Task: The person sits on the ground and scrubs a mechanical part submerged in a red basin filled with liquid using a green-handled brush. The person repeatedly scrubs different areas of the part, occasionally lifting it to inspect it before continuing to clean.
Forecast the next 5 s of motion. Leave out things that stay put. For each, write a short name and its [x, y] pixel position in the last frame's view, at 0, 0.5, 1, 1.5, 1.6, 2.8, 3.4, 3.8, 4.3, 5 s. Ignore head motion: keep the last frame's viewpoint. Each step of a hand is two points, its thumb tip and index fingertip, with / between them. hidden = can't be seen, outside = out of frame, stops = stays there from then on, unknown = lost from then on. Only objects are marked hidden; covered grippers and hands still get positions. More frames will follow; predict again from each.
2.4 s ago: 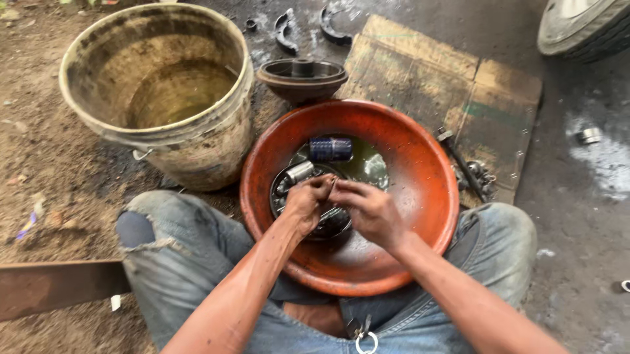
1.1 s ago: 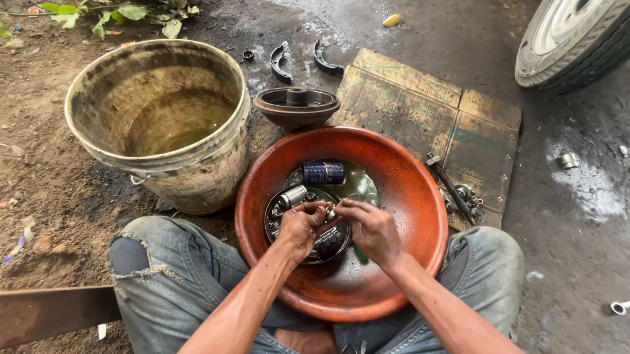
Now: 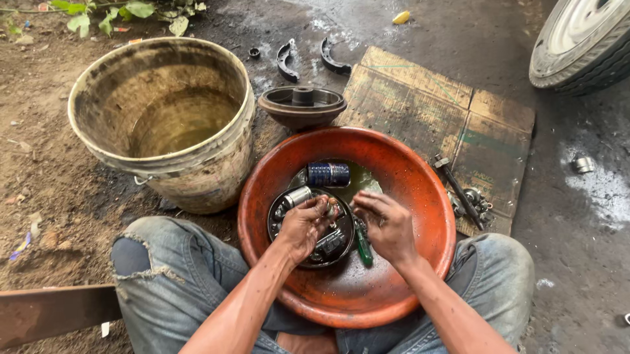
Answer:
right hand: [360, 210]/[354, 200] [352, 215]/[337, 208] [352, 218]/[337, 214] [352, 220]/[336, 219] [354, 218]/[341, 214] [347, 214]/[341, 216] [347, 215]/[339, 205] [349, 216]/[339, 210] [343, 220]/[331, 221] [347, 236]/[329, 224]

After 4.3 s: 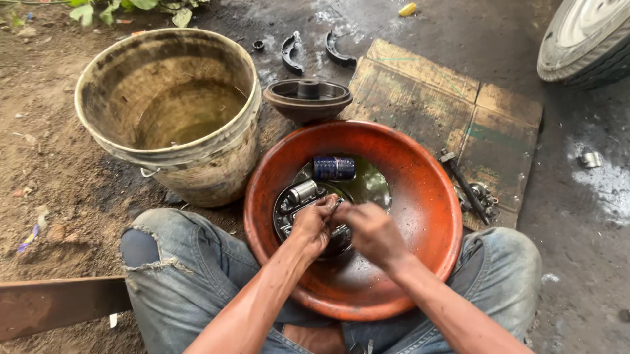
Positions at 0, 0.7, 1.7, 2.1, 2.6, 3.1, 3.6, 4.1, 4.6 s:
right hand: [351, 216]/[339, 216] [355, 231]/[337, 219] [356, 214]/[346, 210] [373, 200]/[359, 197] [361, 206]/[355, 196] [356, 214]/[338, 210] [356, 212]/[341, 214] [363, 218]/[348, 208] [352, 212]/[341, 211]

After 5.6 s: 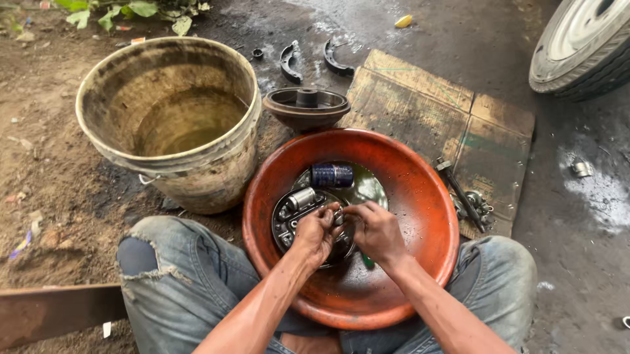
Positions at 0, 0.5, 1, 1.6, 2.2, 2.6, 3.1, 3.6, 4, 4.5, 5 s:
left hand: [331, 216]/[338, 203] [329, 217]/[336, 206] [326, 213]/[335, 205] [323, 206]/[332, 205] stops
right hand: [354, 217]/[347, 211] [353, 222]/[341, 220] [386, 197]/[377, 189] [349, 220]/[331, 216] [349, 217]/[340, 211] [348, 217]/[344, 208] [356, 225]/[343, 218] [352, 216]/[338, 213] [349, 221]/[335, 218] stops

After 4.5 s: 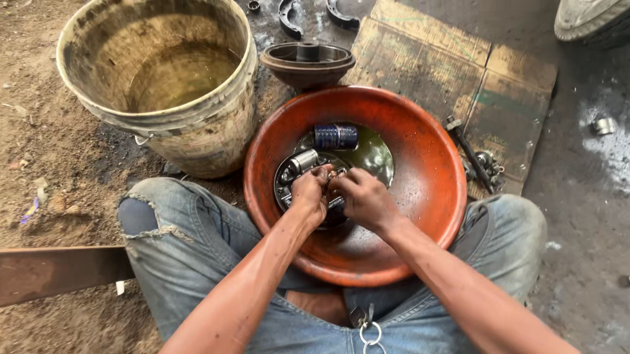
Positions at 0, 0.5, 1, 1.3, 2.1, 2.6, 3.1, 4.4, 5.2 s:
small metal cylindrical part: [331, 177] [328, 175] [330, 180] [328, 177] [333, 181] [331, 183] [333, 176] [339, 188] [337, 189]
left hand: [323, 167]/[331, 163] [323, 167]/[329, 161] [323, 166]/[333, 169] [321, 167]/[331, 167] [321, 168]/[334, 170] [322, 172]/[334, 173] [326, 174]/[334, 169] [331, 188]/[338, 153] [329, 197]/[338, 152]
right hand: [347, 182]/[334, 177] [348, 184]/[335, 177] [374, 172]/[364, 162] [348, 174]/[337, 172] [387, 159]/[382, 153] [342, 177]/[334, 174] [339, 177]/[337, 174] [348, 179]/[341, 169] [341, 186]/[335, 179]

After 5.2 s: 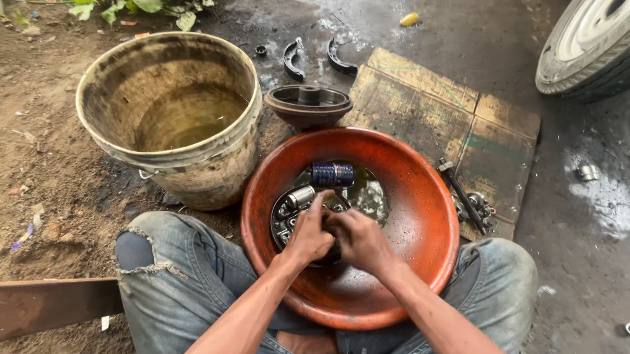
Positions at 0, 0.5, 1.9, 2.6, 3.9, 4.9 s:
small metal cylindrical part: [332, 226] [337, 223] [340, 224] [338, 213] stops
left hand: [324, 234]/[334, 190] [328, 230]/[335, 187] [337, 233]/[338, 188] [333, 213]/[339, 204] [334, 215]/[338, 212] [334, 212]/[335, 213]
right hand: [336, 224]/[330, 216] [352, 216]/[336, 208] [366, 211]/[348, 198] [367, 206]/[356, 200] [353, 211]/[340, 206] [345, 210]/[340, 205]

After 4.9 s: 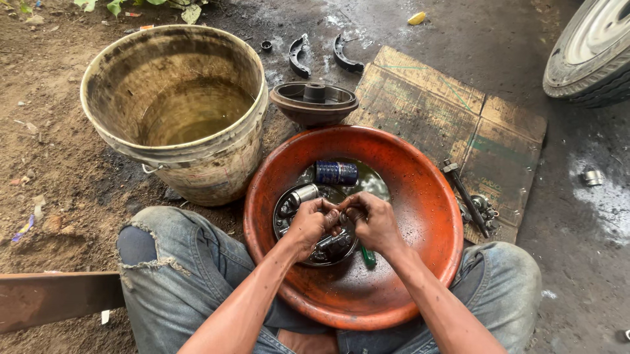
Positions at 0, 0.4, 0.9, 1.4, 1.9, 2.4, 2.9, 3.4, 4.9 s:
left hand: [337, 212]/[339, 213] [336, 213]/[341, 214] [334, 218]/[340, 213] [335, 216]/[340, 209] [333, 219]/[339, 211] [331, 221]/[337, 209] [327, 216]/[335, 204] [332, 222]/[341, 206] [341, 232]/[336, 220]

